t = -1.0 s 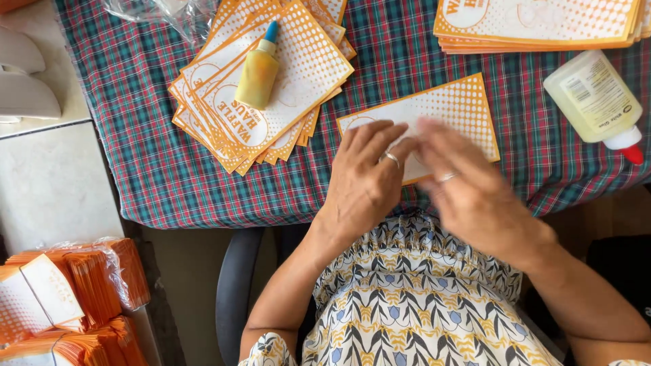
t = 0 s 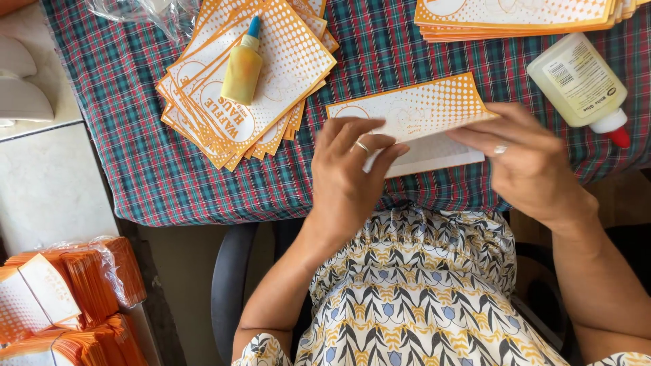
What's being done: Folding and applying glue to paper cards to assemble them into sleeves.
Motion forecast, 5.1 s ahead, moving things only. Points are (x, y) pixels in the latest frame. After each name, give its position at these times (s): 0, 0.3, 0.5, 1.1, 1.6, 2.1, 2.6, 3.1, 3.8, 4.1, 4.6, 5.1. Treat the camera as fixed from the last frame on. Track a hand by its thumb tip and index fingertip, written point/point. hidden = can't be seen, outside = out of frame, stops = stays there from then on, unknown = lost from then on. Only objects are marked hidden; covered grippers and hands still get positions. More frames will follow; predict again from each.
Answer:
large glue bottle with red tip: (579, 84) (579, 84) (579, 84) (564, 82) (563, 60) (569, 128) (480, 166) (403, 175) (554, 118) stops
left hand: (405, 144)/(388, 140) (457, 164)/(461, 147) (454, 140)/(438, 146) (451, 144)/(444, 77) (457, 151)/(444, 75) (454, 149)/(442, 78) (434, 120)/(432, 115) (429, 108)/(447, 100) (367, 182)/(375, 170) (360, 187)/(373, 166) (360, 178)/(371, 170) (439, 125)/(437, 82)
right hand: (497, 136)/(454, 129) (546, 107)/(521, 88) (566, 106)/(623, 49) (536, 99)/(561, 76) (530, 72)/(564, 40) (551, 140)/(569, 116) (471, 169)/(509, 161) (421, 175)/(446, 146) (507, 126)/(504, 136) (463, 154)/(459, 152) (461, 154)/(462, 138) (472, 160)/(458, 84)

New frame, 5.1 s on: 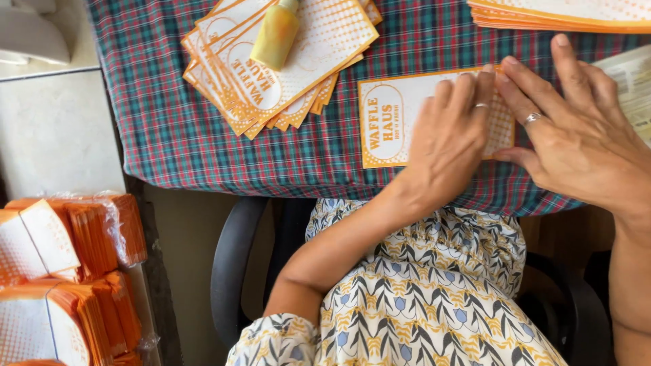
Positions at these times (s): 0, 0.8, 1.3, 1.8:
orange and white folded Waffle Haus card: (436, 117) (419, 151) (306, 46) (300, 39)
small yellow glue bottle with blue tip: (276, 34) (276, 34) (187, 4) (280, 18)
left hand: (473, 119)/(480, 72) (308, 56)/(244, 6) (218, 28)/(153, 4) (350, 44)/(314, 6)
right hand: (502, 160)/(501, 76) (420, 193)/(402, 151) (332, 85)/(294, 49) (481, 52)/outside

